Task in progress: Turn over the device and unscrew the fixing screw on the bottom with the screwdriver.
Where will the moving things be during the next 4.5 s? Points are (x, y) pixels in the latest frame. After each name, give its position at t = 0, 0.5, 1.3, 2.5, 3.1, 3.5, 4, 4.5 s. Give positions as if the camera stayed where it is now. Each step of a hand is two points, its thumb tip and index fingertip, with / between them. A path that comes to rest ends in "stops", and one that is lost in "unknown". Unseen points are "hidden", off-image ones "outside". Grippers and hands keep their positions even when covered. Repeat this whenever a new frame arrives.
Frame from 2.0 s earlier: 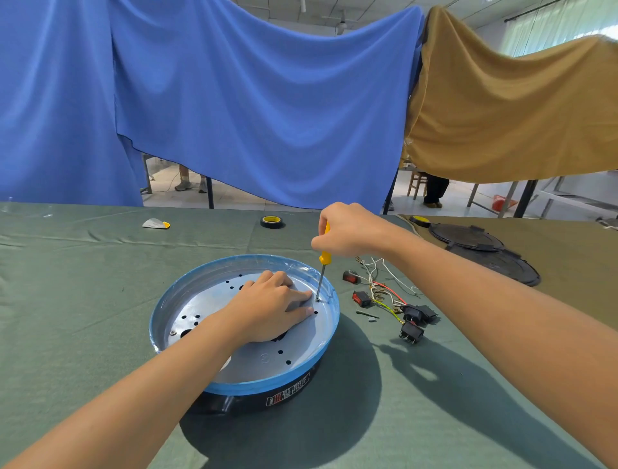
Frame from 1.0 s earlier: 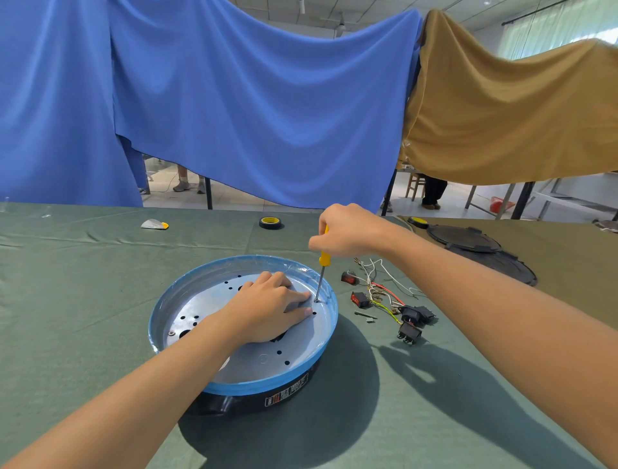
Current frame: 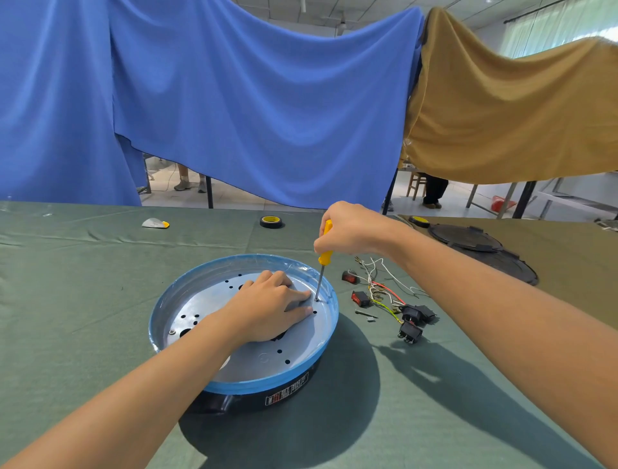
left hand: (312, 305)/(312, 286) (313, 304)/(314, 288) (318, 296)/(318, 297) (318, 294)/(319, 292) (318, 288)/(316, 292) (319, 288)/(316, 291) (323, 289)/(320, 272) (320, 297)/(318, 271)
right hand: (318, 246)/(327, 241) (312, 250)/(325, 247) (303, 237)/(330, 244) (328, 244)/(320, 230) (319, 231)/(323, 221) (322, 235)/(320, 225) (316, 230)/(324, 227) (329, 235)/(328, 224)

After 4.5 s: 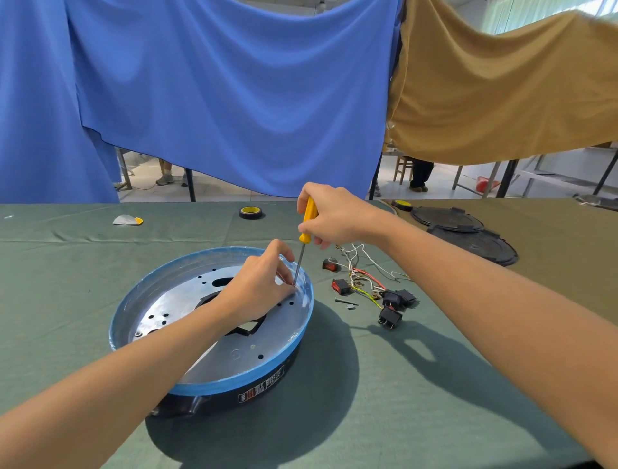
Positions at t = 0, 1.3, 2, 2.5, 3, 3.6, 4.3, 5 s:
round blue and black cooker base: (212, 325) (212, 325) (212, 325) (212, 325) (212, 325) (212, 323) (214, 323) (188, 314)
yellow-handled screwdriver: (305, 239) (299, 239) (299, 234) (331, 209) (307, 245) (342, 271) (326, 266) (282, 244)
long silver screw: (294, 287) (295, 288) (293, 284) (289, 274) (283, 258) (327, 285) hidden hidden
left hand: (298, 287)/(294, 261) (298, 283)/(293, 282) (297, 275)/(296, 269) (289, 256)/(281, 263) (283, 241)/(279, 252) (296, 281)/(285, 264) (284, 279)/(280, 279) (243, 285)/(241, 290)
right hand: (302, 223)/(301, 211) (288, 216)/(295, 212) (291, 212)/(298, 206) (337, 175)/(340, 190) (286, 267)/(288, 263) (334, 291)/(332, 288) (295, 264)/(317, 286) (285, 262)/(285, 263)

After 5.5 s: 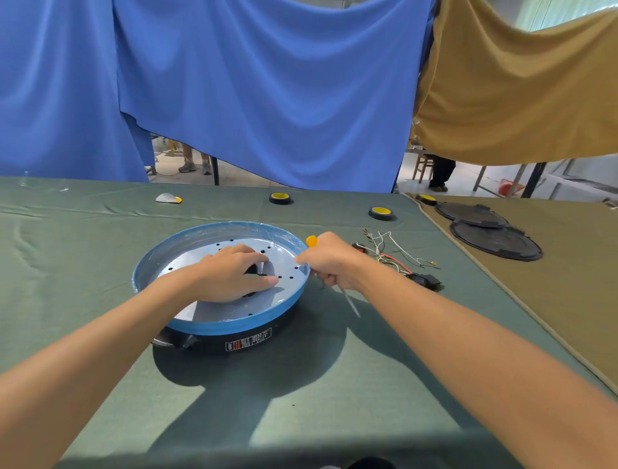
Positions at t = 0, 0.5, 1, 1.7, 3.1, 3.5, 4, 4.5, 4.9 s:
round blue and black cooker base: (221, 282) (222, 282) (222, 282) (222, 282) (263, 275) (262, 276) (259, 276) (256, 299) (256, 298)
yellow-handled screwdriver: (312, 242) (329, 259) (375, 259) (306, 253) (332, 233) (339, 247) (332, 233) (328, 241) (352, 200)
small gray spacer sleeve: hidden (323, 285) (368, 284) hidden hidden hidden hidden hidden (368, 282)
left hand: (278, 278)/(268, 267) (293, 283)/(281, 259) (293, 282)/(280, 260) (278, 272)/(277, 261) (279, 255)/(275, 264) (269, 251)/(267, 257) (308, 267)/(305, 249) (314, 275)/(310, 256) (316, 275)/(308, 252)
right hand: (305, 263)/(311, 260) (322, 283)/(323, 279) (366, 280)/(366, 279) (304, 278)/(303, 279) (332, 253)/(338, 249) (330, 276)/(333, 274) (318, 254)/(335, 246) (321, 268)/(337, 253) (328, 191)/(333, 220)

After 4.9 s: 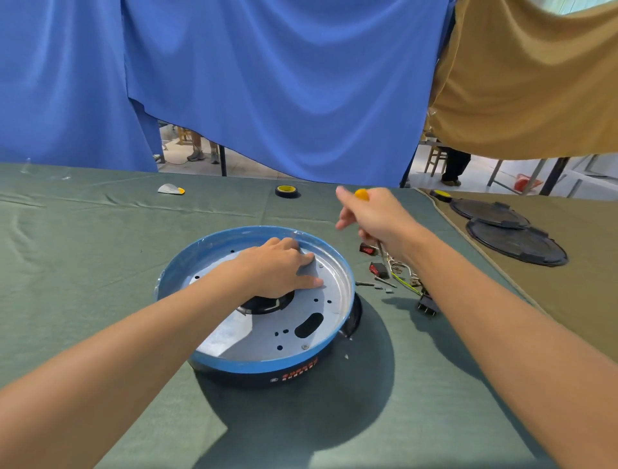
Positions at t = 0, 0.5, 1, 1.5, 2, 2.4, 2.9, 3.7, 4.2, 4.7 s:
yellow-handled screwdriver: (363, 197) (336, 219) (335, 222) (338, 221) (331, 222) (329, 222) (326, 224) (335, 224) (330, 223) (328, 222)
right hand: (338, 187)/(341, 219) (339, 193)/(348, 203) (333, 190)/(341, 200) (333, 189)/(343, 199) (323, 196)/(338, 204) (312, 208)/(331, 207) (315, 218)/(326, 221) (308, 208)/(342, 211) (301, 200)/(345, 207) (298, 201)/(331, 208)

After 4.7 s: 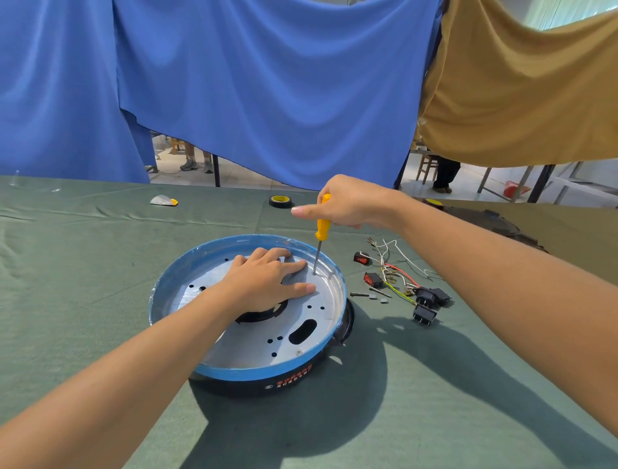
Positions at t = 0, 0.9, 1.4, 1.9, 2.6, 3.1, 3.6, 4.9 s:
right hand: (292, 213)/(325, 220) (318, 218)/(329, 212) (303, 213)/(328, 218) (309, 212)/(337, 215) (314, 213)/(335, 213) (318, 218)/(320, 217) (309, 217)/(330, 219) (319, 215)/(330, 212)

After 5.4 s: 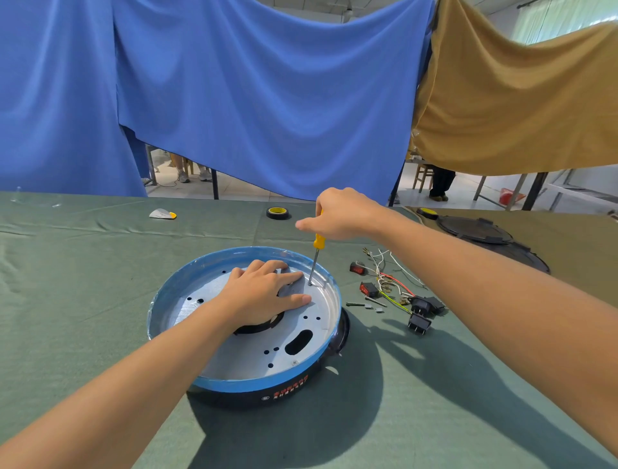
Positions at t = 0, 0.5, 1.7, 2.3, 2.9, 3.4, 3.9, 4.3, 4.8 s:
right hand: (299, 223)/(324, 228) (310, 223)/(328, 226) (322, 223)/(325, 218) (314, 226)/(325, 220) (312, 226)/(328, 228) (304, 228)/(320, 226) (301, 225)/(323, 226) (311, 226)/(324, 226) (301, 225)/(325, 229)

